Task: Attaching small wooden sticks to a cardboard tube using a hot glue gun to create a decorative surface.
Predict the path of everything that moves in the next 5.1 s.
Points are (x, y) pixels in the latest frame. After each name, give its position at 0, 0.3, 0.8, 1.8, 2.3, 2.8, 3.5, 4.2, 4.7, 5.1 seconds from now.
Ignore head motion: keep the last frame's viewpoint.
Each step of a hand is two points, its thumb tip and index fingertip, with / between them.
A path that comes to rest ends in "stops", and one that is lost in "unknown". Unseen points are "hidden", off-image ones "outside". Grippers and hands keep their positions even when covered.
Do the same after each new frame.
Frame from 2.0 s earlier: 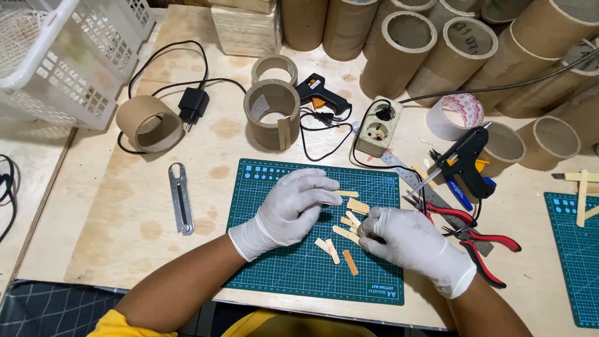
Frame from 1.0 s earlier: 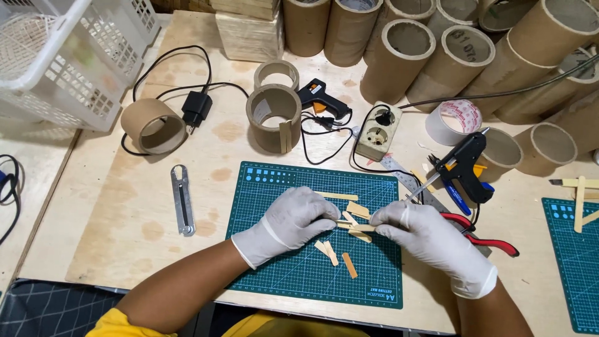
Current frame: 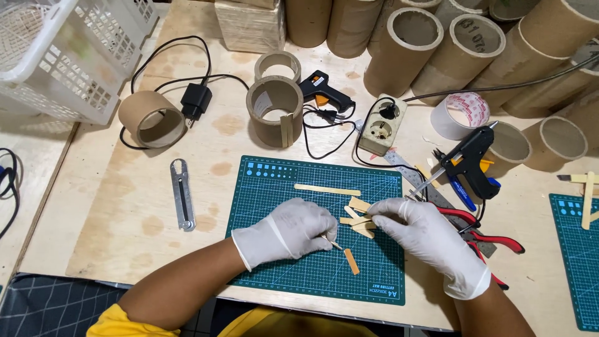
long wooden craft stick: (328, 189) (328, 189) (328, 189) (346, 185) (392, 202) (543, 213) (528, 207) (510, 199) stops
pair of short wooden stick pieces: (332, 243) (344, 224) (336, 219) (336, 219) (336, 219) (336, 219) (336, 219) hidden hidden hidden
left hand: (331, 246)/(327, 241) (339, 220)/(342, 217) (309, 177)/(314, 169) (324, 197)/(328, 189) (329, 215)/(339, 200) (296, 195)/(329, 183) (317, 210)/(334, 214) (335, 227)/(336, 209) (334, 212)/(335, 207) (334, 208)/(338, 207)
right hand: (376, 220)/(366, 215) (384, 207)/(374, 205) (370, 223)/(367, 220) (379, 202)/(378, 185) (429, 181)/(428, 175) (594, 181)/(581, 179) (489, 188)/(480, 190) (356, 234)/(366, 226) (356, 237)/(361, 222) (361, 237)/(357, 221)

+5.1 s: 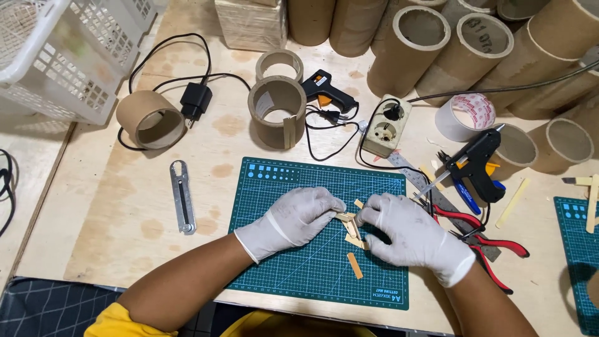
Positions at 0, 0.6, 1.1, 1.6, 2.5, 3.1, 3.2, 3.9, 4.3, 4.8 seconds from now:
cardboard ring with glued sticks: (593, 288) (593, 288) (593, 288) (571, 250) (391, 253) (389, 204) (386, 205) (339, 194) (337, 203) (330, 204)
bunch of short wooden stick pieces: (351, 227) (350, 222) (363, 235) hidden hidden hidden hidden hidden hidden hidden
left hand: (337, 212)/(341, 211) (334, 211)/(341, 210) (370, 222)/(380, 217) (514, 240)/(514, 227) (336, 193)/(353, 187) (327, 188)/(344, 211) (350, 210)/(370, 198) (320, 186)/(331, 154) (327, 183)/(333, 153) (328, 191)/(335, 150)
right hand: (364, 241)/(360, 224) (351, 241)/(363, 227) (351, 238)/(355, 220) (406, 228)/(405, 205) (400, 236)/(403, 172) (377, 226)/(413, 185) (368, 219)/(402, 185) (439, 271)/(430, 261) (397, 269)/(423, 285) (394, 241)/(406, 242)

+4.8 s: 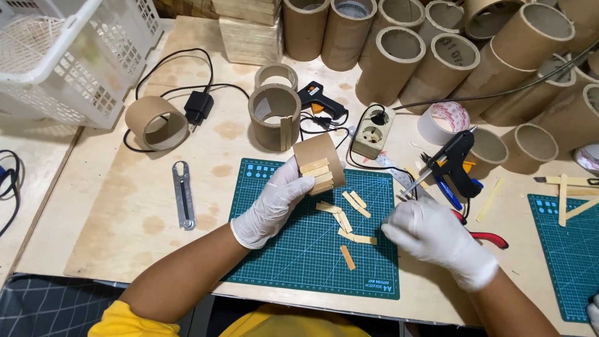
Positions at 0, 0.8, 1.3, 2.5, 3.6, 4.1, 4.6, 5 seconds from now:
cardboard ring with glued sticks: (319, 164) (322, 164) (325, 166) (346, 199) (341, 196) stops
short wooden stick piece: (358, 199) (363, 197) (372, 186) (342, 199) stops
left hand: (320, 176)/(325, 142) (321, 181)/(330, 152) (326, 187)/(335, 158) (338, 212)/(359, 195) (338, 216)/(350, 195) (338, 216)/(349, 191) stops
right hand: (381, 230)/(393, 232) (357, 208)/(348, 187) (372, 189)/(369, 167) (371, 213)/(350, 193) (358, 209)/(347, 196) (352, 209)/(345, 197) (356, 207)/(343, 195) (358, 206)/(346, 194)

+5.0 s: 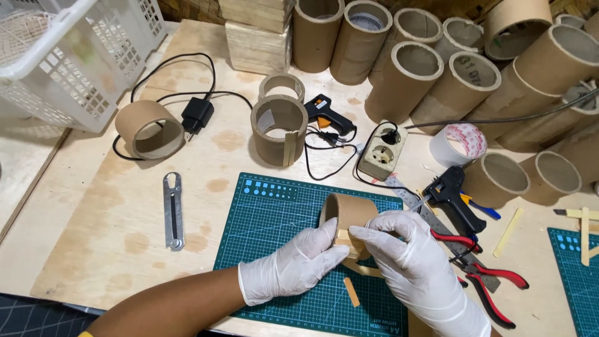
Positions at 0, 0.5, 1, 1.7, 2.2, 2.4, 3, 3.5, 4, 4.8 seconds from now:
cardboard ring with glued sticks: (348, 224) (350, 221) (350, 226) (347, 221) (346, 217) (347, 217) (349, 216) (347, 217) (329, 190) (332, 197)
short wooden stick piece: (348, 234) (348, 229) (361, 227) (349, 229) (346, 228) (346, 224) (345, 228) (343, 229) (328, 274) (327, 261)
left hand: (346, 249)/(355, 216) (336, 250)/(359, 216) (339, 257)/(360, 224) (340, 250)/(361, 221) (343, 244)/(357, 217) (340, 235)/(359, 206) (339, 235)/(356, 206) (336, 239)/(346, 212) (325, 208)/(342, 190) (325, 219)/(342, 191)
right hand: (368, 239)/(356, 224) (375, 238)/(364, 217) (376, 238)/(372, 211) (360, 238)/(362, 222) (356, 237)/(357, 218) (378, 228)/(361, 215) (360, 234)/(358, 217) (357, 234)/(355, 223) (336, 273)/(335, 276) (459, 221)/(460, 191)

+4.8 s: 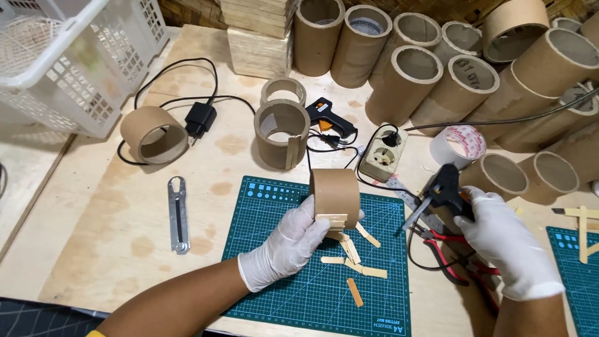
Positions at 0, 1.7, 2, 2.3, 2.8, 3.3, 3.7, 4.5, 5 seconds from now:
large black hot glue gun with glue stick: (447, 194) (391, 222) (388, 221) (391, 224) stops
right hand: (458, 219)/(459, 190) (414, 220)/(390, 196) (392, 239)/(382, 209) (391, 241)/(381, 206) (424, 214)/(397, 202) (417, 224)/(382, 220) (417, 229)/(381, 230) (417, 227)/(384, 226) (396, 245)/(394, 217)

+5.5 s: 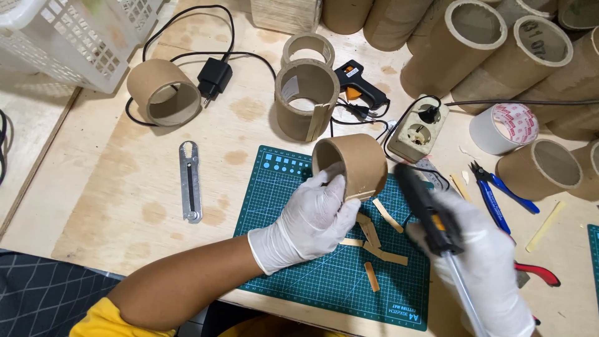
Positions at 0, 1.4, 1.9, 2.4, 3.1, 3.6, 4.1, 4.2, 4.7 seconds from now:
cardboard ring with glued sticks: (350, 168) (349, 163) (353, 167) (373, 191) (366, 184) (378, 198) (354, 168) (354, 169) (349, 165)
large black hot glue gun with glue stick: (428, 211) (557, 192) stops
short wooden stick piece: (395, 258) (395, 258) (398, 258) (426, 207) (421, 192) (415, 204) (424, 194) (425, 195) (423, 207)
left hand: (354, 200)/(358, 169) (344, 189)/(355, 155) (348, 192)/(360, 159) (366, 212)/(383, 184) (363, 202)/(377, 171) (374, 214)/(392, 186) (351, 187)/(362, 154) (349, 187)/(359, 152) (345, 184)/(355, 151)
right hand: (424, 221)/(437, 195) (436, 251)/(421, 233) (392, 267)/(400, 263) (436, 218)/(438, 205) (433, 199)/(434, 186) (426, 215)/(430, 196) (436, 206)/(436, 189) (434, 208)/(435, 193) (384, 277)/(368, 263)

